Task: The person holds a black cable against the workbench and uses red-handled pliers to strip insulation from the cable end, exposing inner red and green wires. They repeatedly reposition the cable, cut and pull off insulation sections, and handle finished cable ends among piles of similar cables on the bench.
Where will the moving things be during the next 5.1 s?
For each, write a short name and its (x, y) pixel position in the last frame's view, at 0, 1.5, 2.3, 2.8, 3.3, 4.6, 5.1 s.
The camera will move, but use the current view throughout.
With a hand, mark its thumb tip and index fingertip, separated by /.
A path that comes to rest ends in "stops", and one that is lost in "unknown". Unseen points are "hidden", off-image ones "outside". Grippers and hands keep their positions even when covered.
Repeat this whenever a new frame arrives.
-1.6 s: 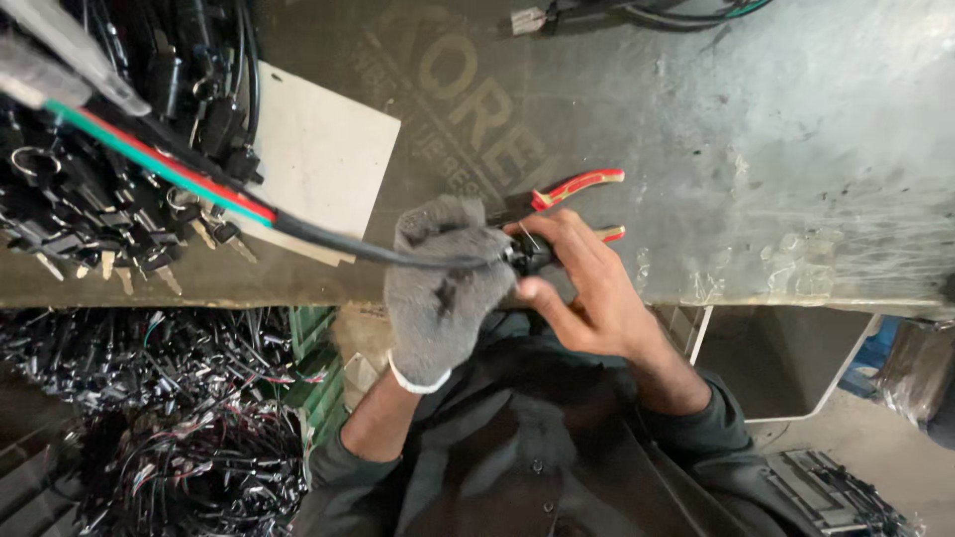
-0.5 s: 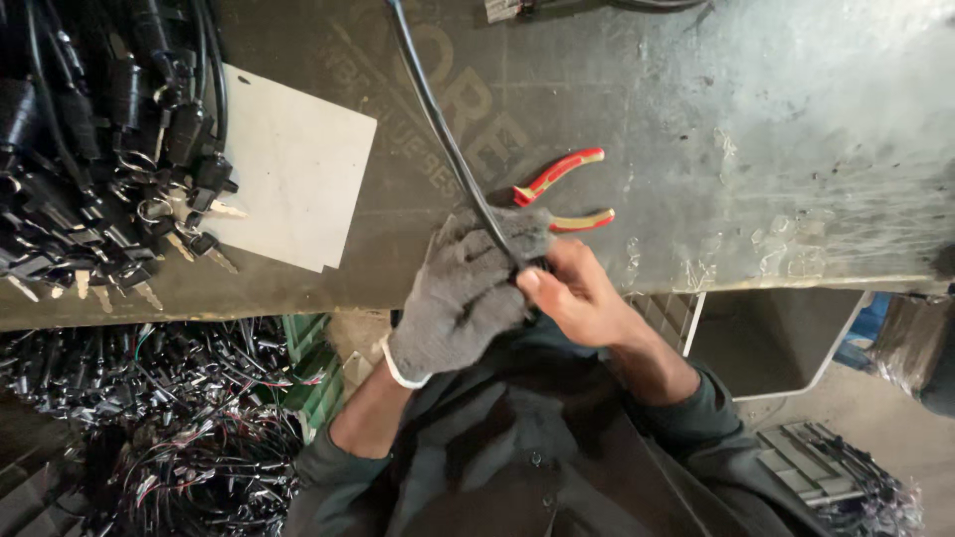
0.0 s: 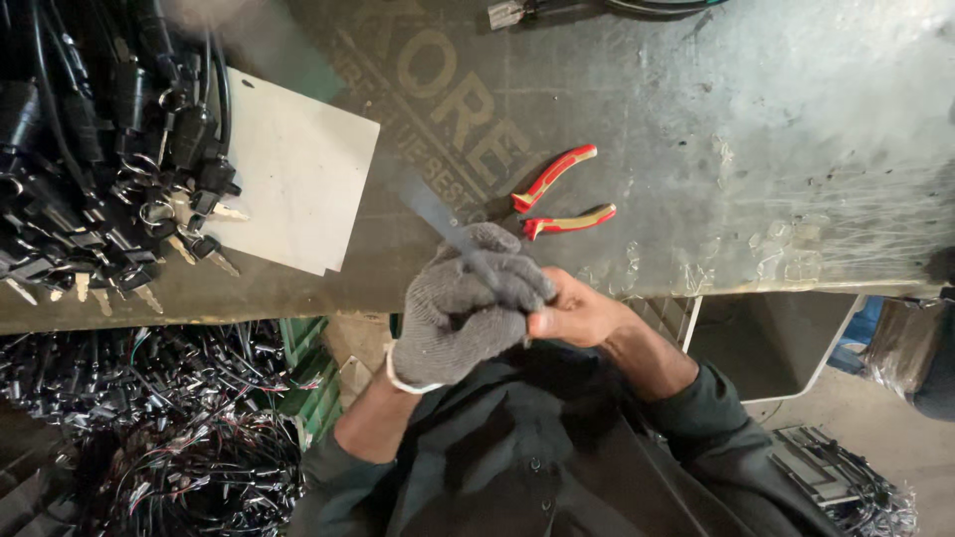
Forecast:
red and yellow handled pliers: (528, 215) (544, 263) (552, 268) (544, 284) (536, 277) (560, 169) (560, 169)
black cable with key switch: (451, 230) (614, 207) (569, 172) (571, 176) (559, 173) hidden hidden
left hand: (522, 323)/(529, 307) (499, 328)/(477, 235) (530, 312)/(474, 246) (495, 288)/(476, 251) (515, 317)/(477, 235) (516, 251)/(489, 191) (493, 244)/(506, 215)
right hand: (537, 328)/(489, 298) (493, 252)/(551, 243) (504, 266)/(549, 242) (533, 289)/(545, 264) (512, 277)/(535, 262) unknown

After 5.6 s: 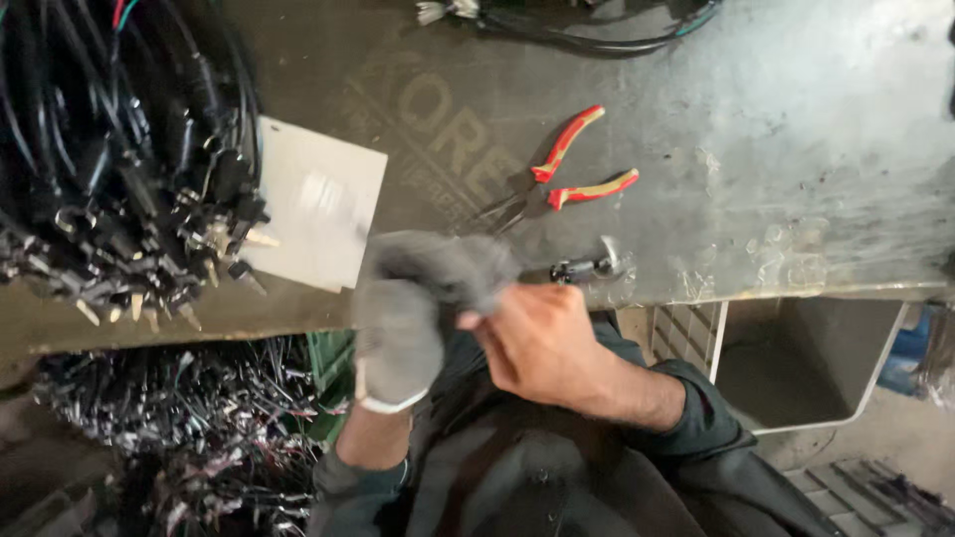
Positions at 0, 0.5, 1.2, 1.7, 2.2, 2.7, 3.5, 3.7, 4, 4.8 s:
black cable with key switch: (531, 277) (621, 366) (395, 266) (343, 283) (416, 233) (467, 179) (449, 239) (463, 249) (438, 222) (449, 180)
left hand: (386, 294)/(438, 268) (597, 390)/(609, 384) (460, 280)/(449, 247) (482, 300)/(456, 269) (495, 305)/(476, 273) (502, 298)/(472, 244) (495, 339)/(515, 298) (494, 333)/(514, 293) (504, 329)/(518, 291) (442, 265)/(460, 235)
right hand: (464, 313)/(476, 285) (830, 318)/(694, 330) (501, 288)/(474, 265) (503, 290)/(492, 253) (505, 300)/(498, 259) (515, 285)/(512, 287) (525, 334)/(492, 310) (528, 325)/(500, 308) (526, 326)/(501, 317) (529, 243)/(543, 161)

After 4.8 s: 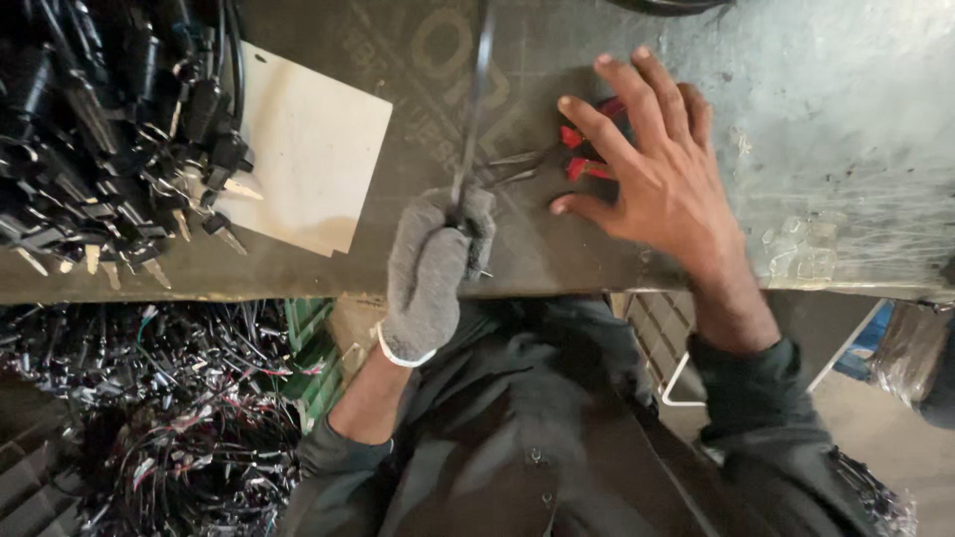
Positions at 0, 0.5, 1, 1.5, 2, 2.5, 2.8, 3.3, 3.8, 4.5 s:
red and yellow handled pliers: (575, 152) (558, 240) (553, 244) (543, 258) (556, 268) (547, 269) (545, 261) (575, 171) stops
black cable with key switch: (469, 142) (607, 200) (599, 203) (588, 158) (604, 170) (638, 256) (586, 191) hidden hidden hidden
black cable with key switch: hidden hidden hidden hidden hidden hidden hidden hidden (802, 171) (440, 272)
left hand: (455, 238)/(475, 205) (495, 280)/(511, 219) (538, 317)/(521, 211) (531, 305)/(487, 224) (504, 271)/(495, 222) (542, 348)/(552, 249) (527, 293)/(514, 205) (266, 171)/(85, 121) (621, 298)/(613, 247) (428, 274)/(440, 236)
right hand: (547, 219)/(573, 128) (526, 254)/(537, 220) (510, 250)/(541, 222) (520, 262)/(537, 240) (543, 275)/(559, 243) (495, 259)/(539, 250) (525, 263)/(535, 233) (642, 61)/(672, 16) (792, 242)/(744, 223) (478, 320)/(487, 289)

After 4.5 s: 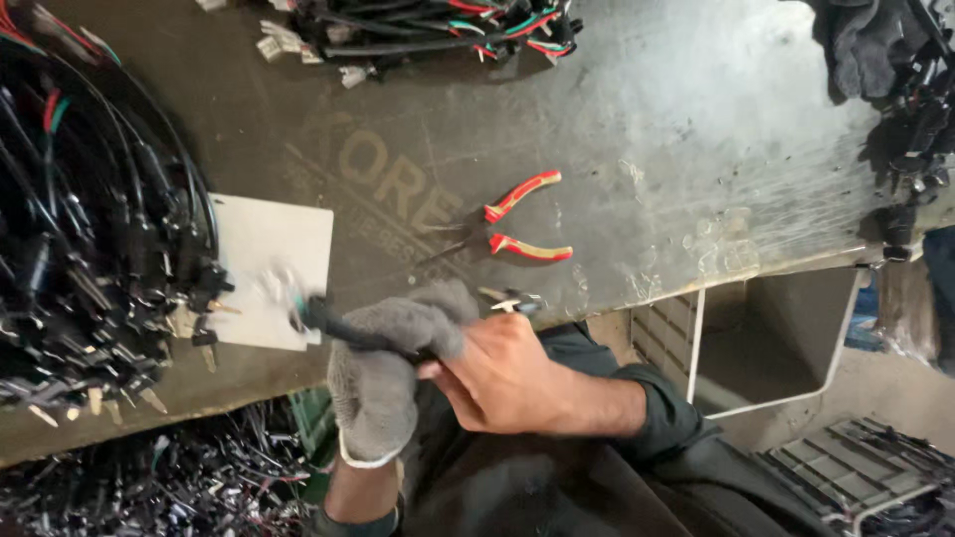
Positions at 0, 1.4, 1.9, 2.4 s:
black cable with key switch: (382, 343) (325, 309) (308, 345) (313, 294)
left hand: (370, 347)/(375, 312) (428, 322)/(426, 293) (469, 328)/(447, 307) (463, 321)/(434, 288)
right hand: (428, 377)/(427, 348) (461, 331)/(442, 295) (484, 315)/(464, 285) (471, 319)/(463, 281)

